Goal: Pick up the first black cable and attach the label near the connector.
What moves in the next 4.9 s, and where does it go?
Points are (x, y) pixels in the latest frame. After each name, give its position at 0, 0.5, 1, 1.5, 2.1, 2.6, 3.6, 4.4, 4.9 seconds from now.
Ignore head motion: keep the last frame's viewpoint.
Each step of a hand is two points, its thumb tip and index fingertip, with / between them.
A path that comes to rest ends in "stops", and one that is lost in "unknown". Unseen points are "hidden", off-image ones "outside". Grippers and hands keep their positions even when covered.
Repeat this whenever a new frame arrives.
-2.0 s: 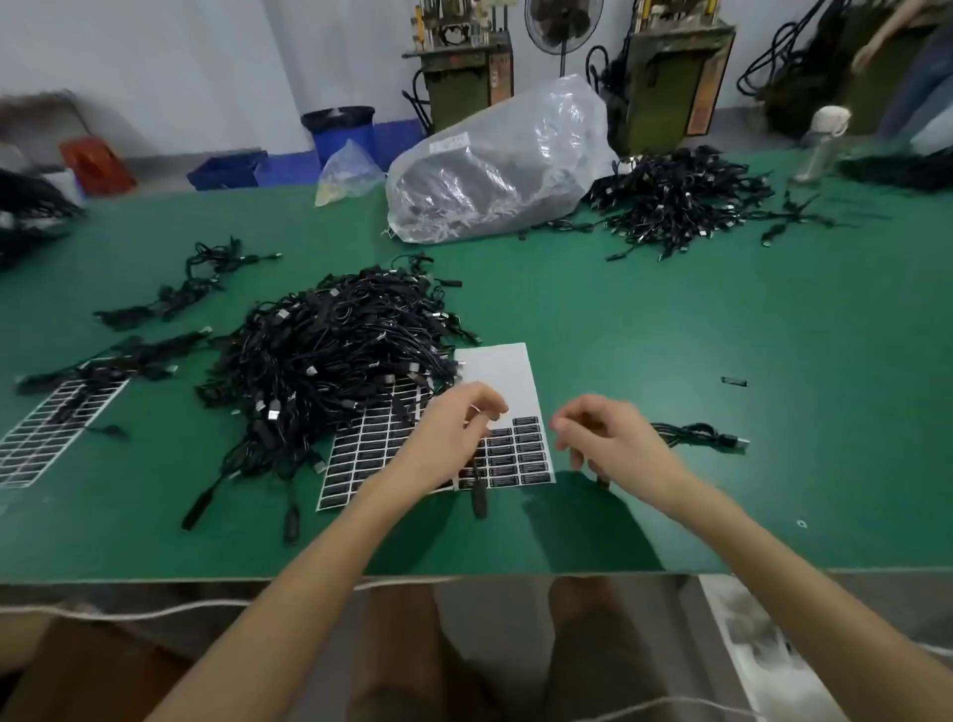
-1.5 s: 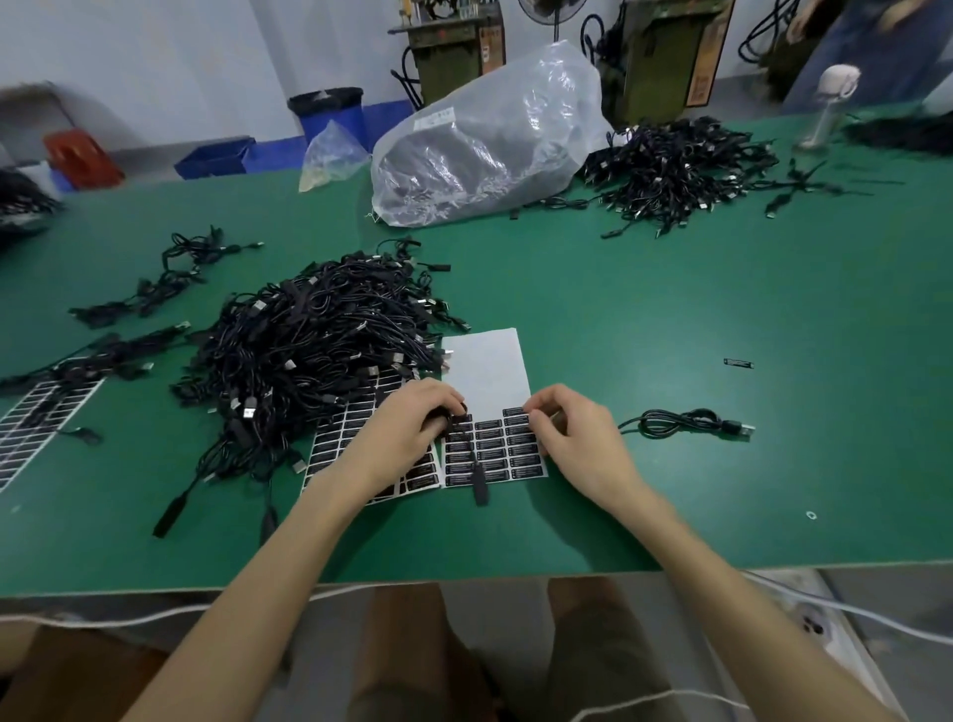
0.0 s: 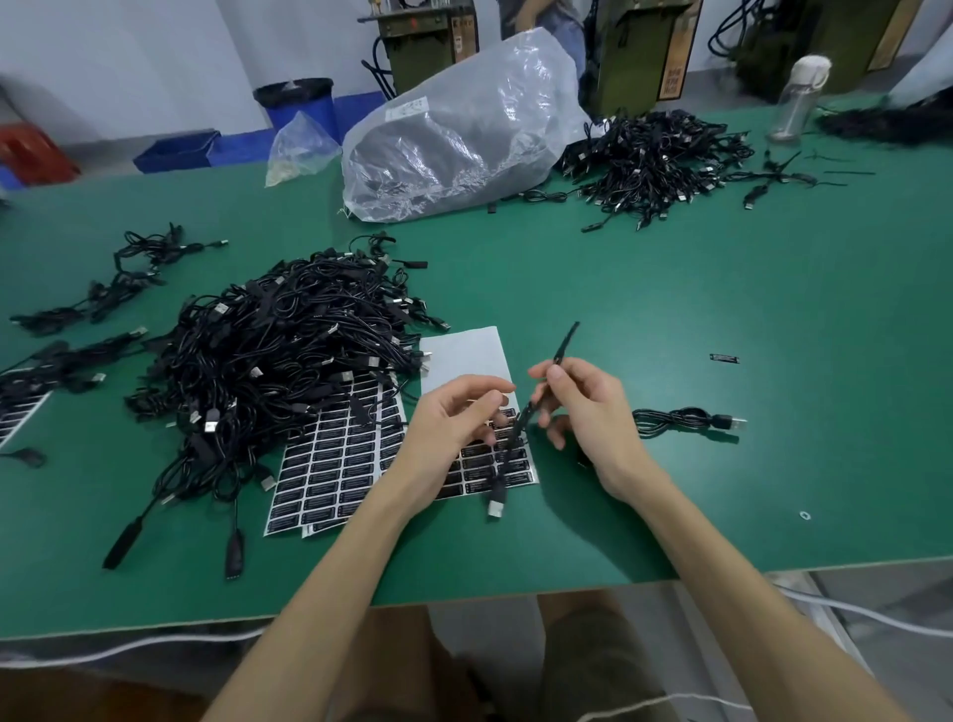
black USB cable: (524, 420) (552, 469) (570, 469) (592, 471) (590, 453) (574, 456) (578, 447) (571, 457) (570, 456)
small black label: hidden hidden hidden hidden (478, 427) (490, 412) hidden (507, 380) (518, 380)
left hand: (498, 398)/(512, 393) (493, 382)/(504, 388) (495, 398)/(498, 388) (484, 380)/(479, 371) (509, 430)/(506, 405) (503, 419)/(506, 400) (459, 363)/(476, 360) (507, 385)/(516, 384) (481, 374)/(509, 389)
right hand: (551, 372)/(532, 381) (513, 411)/(499, 423) (525, 400)/(522, 403) (515, 401)/(504, 398) (549, 379)/(541, 380) (511, 412)/(513, 397) (528, 399)/(524, 395) (518, 403)/(518, 373) (531, 389)/(531, 395)

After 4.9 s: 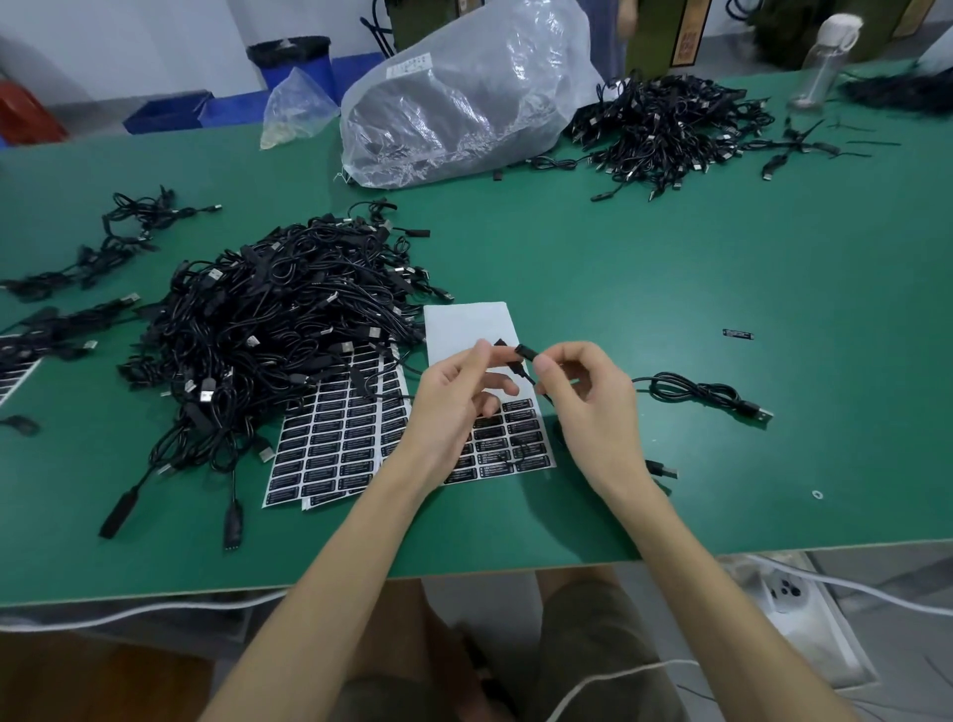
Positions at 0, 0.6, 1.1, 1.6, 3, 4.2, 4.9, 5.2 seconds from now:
black USB cable: (578, 432) (565, 429) (563, 432) (563, 433) (557, 432) (553, 441) stops
small black label: (526, 353) (527, 354) (519, 360) (523, 366) (515, 351) (500, 358) (504, 362) (505, 364)
left hand: (487, 346)/(515, 362) (507, 368)/(508, 351) (508, 358)/(510, 360) (513, 369)/(509, 372) (510, 361)/(511, 356) (496, 363)/(509, 351) stops
right hand: (539, 362)/(540, 368) (542, 363)/(541, 368) (534, 372)/(535, 377) (534, 369)/(538, 359) (516, 377)/(520, 362) (516, 363)/(507, 352) (517, 361)/(523, 353) (517, 365)/(521, 357)

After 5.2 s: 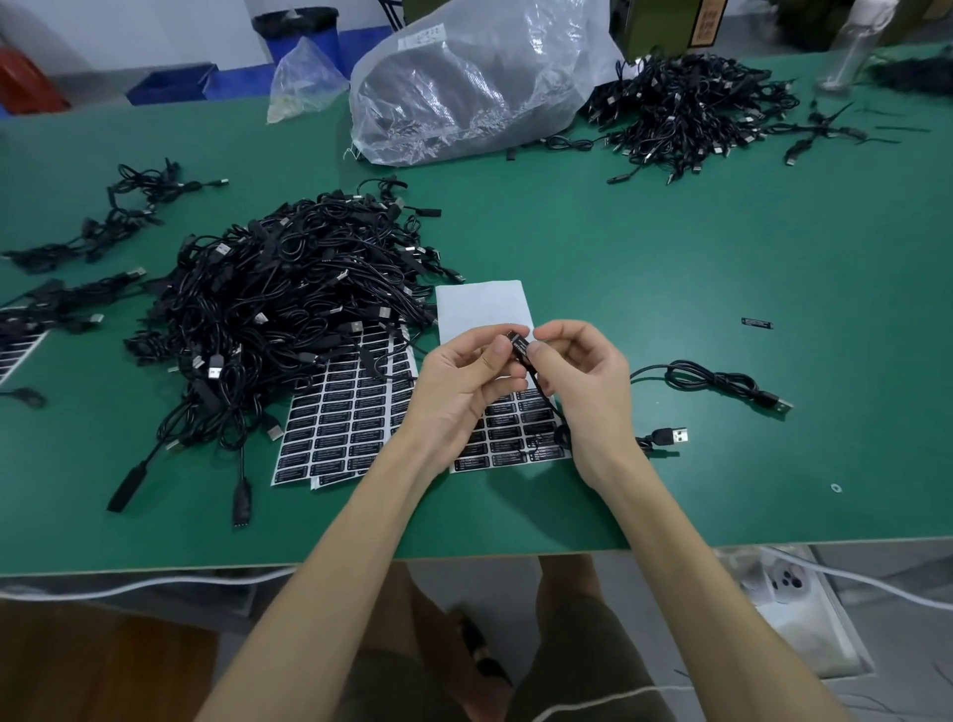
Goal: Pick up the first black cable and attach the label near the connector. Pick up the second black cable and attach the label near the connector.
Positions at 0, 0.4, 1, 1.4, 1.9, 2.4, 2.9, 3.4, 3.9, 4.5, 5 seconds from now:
black USB cable: (563, 432) (564, 432) (564, 434) (616, 443) (620, 447) (627, 445) (706, 429) (717, 437) (740, 408) (727, 397) (727, 397)
black USB cable: (707, 380) (707, 380) (707, 380) (707, 380) (707, 380) (707, 380) (707, 380) (744, 386) (610, 358) (634, 373) (627, 371)
small black label: (520, 347) (519, 347) (524, 349) hidden hidden hidden (646, 312) (654, 311) hidden hidden hidden
left hand: (509, 344)/(524, 336) (510, 345)/(526, 337) (518, 347)/(531, 343) (512, 344)/(521, 345) (504, 342)/(513, 344) (506, 344)/(510, 345) (567, 378)/(569, 382) (600, 370)/(593, 372) (500, 332)/(508, 327) (484, 365)/(484, 342) (494, 395)/(493, 364)
right hand: (531, 349)/(536, 341) (529, 350)/(535, 344) (528, 353)/(532, 346) (522, 353)/(528, 351) (517, 346)/(515, 355) (519, 354)/(515, 358) (669, 311)/(649, 329) (673, 308)/(664, 319) (661, 311)/(662, 313) (523, 340)/(520, 345) (521, 346)/(518, 346)

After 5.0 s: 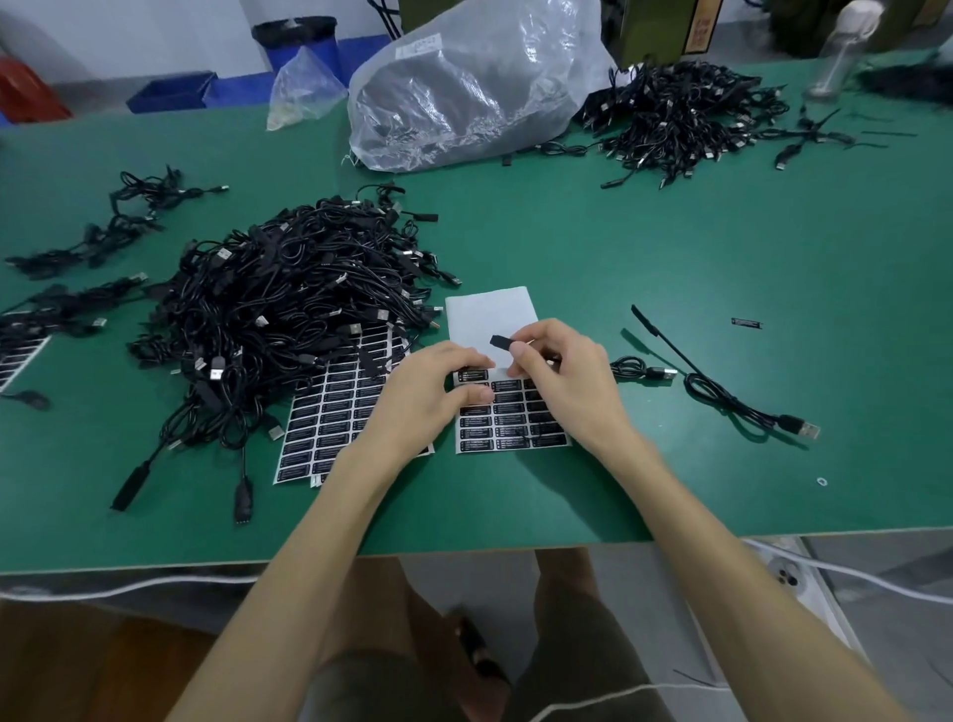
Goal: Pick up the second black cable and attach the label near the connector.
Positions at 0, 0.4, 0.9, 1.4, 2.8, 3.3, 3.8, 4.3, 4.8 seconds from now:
black USB cable: (614, 366) (610, 366) (612, 369) (611, 367) (614, 366) (576, 375) (569, 382) (572, 376) (592, 375)
small black label: (474, 375) (471, 375) (469, 381) hidden (512, 337) (530, 328) (513, 336) (496, 351) (509, 355)
left hand: (490, 394)/(489, 364) (479, 381)/(481, 371) (480, 384)/(479, 378) (468, 367)/(467, 369) (487, 350)/(495, 327) (495, 347)/(502, 344) (483, 341)/(495, 336) (486, 345)/(493, 338) (497, 361)/(501, 344)
right hand: (516, 346)/(513, 346) (510, 353)/(506, 355) (507, 356)/(505, 359) (506, 356)/(506, 361) (520, 352)/(518, 363) (532, 345)/(533, 352) (519, 355)/(523, 352) (509, 359)/(506, 348) (522, 361)/(517, 352)

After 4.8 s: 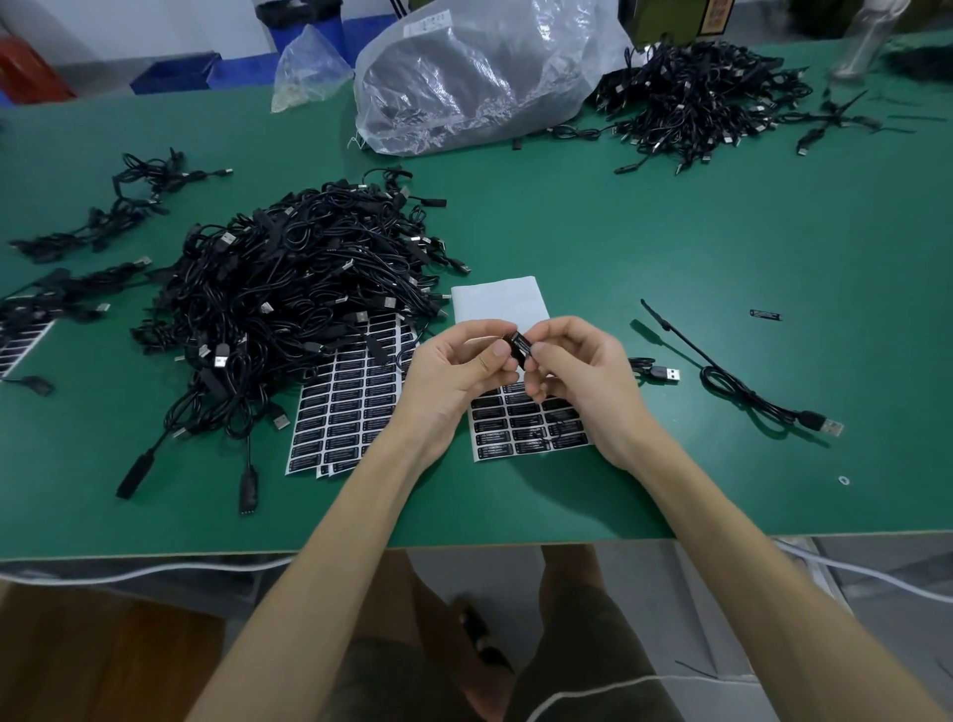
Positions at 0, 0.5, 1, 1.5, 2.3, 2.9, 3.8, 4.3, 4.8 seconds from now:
black USB cable: (614, 368) (618, 368) (620, 366) (620, 368) (621, 366) (623, 366) (649, 350) (691, 341) (691, 341)
small black label: (520, 345) (519, 349) (519, 350) (522, 351) (519, 361) (509, 355) (560, 308) (586, 298) (613, 288)
left hand: (508, 352)/(512, 334) (510, 354)/(516, 336) (511, 356)/(516, 338) (517, 354)/(519, 342) (509, 359)/(514, 351) (494, 348)/(491, 334) (503, 348)/(519, 350) (509, 348)/(529, 345) (376, 336)/(364, 356)
right hand: (533, 351)/(528, 343) (535, 352)/(534, 342) (535, 355)/(534, 343) (536, 357)/(534, 345) (529, 365)/(528, 353) (544, 338)/(539, 339) (573, 323)/(567, 327) (605, 310)/(598, 299) (580, 310)/(568, 317)

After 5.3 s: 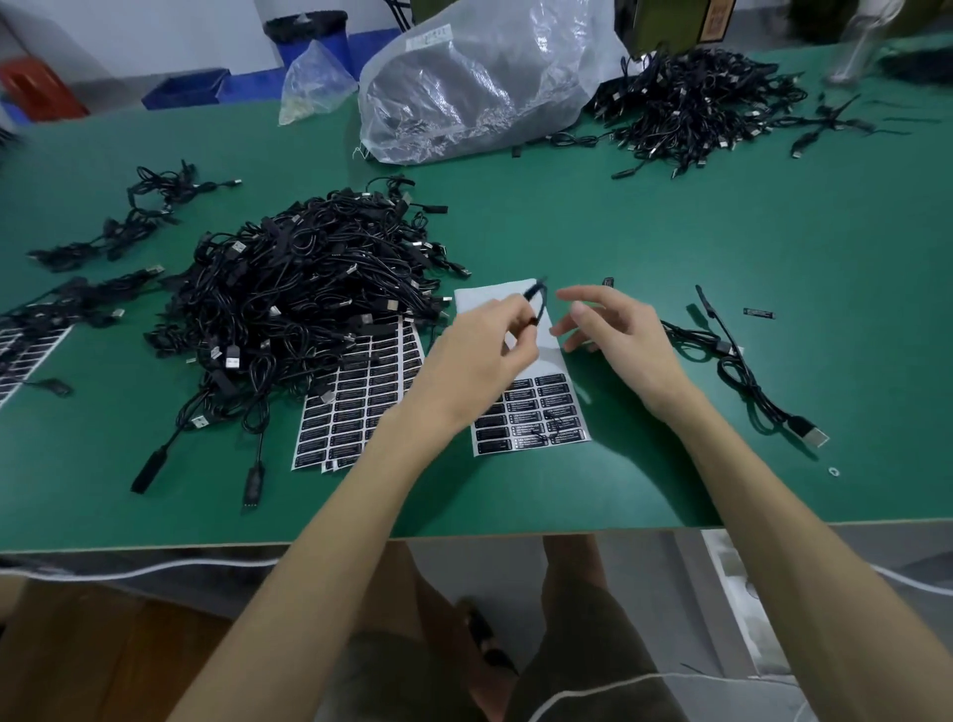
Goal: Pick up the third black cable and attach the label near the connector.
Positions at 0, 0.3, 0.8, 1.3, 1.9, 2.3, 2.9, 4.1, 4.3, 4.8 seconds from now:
black USB cable: (514, 310) (532, 321) (544, 320) (555, 319) (559, 319) (559, 318) (562, 318) (573, 314) stops
small black label: hidden hidden hidden (485, 386) (494, 375) (495, 374) (490, 372) (536, 339) (530, 342) (523, 345)
left hand: (531, 331)/(524, 341) (533, 348)/(539, 343) (523, 358)/(521, 342) (501, 396)/(501, 359) (507, 379)/(506, 354) (508, 379)/(503, 357) (506, 377)/(502, 365) (522, 345)/(534, 329) (512, 346)/(527, 331) (509, 352)/(521, 334)
right hand: (578, 307)/(561, 299) (565, 310)/(557, 293) (528, 355)/(529, 355) (537, 348)/(542, 357) (536, 345)/(544, 359) (537, 343)/(541, 358) (532, 345)/(541, 360) (534, 351)/(540, 358) (539, 355)/(537, 352) (547, 347)/(543, 340)

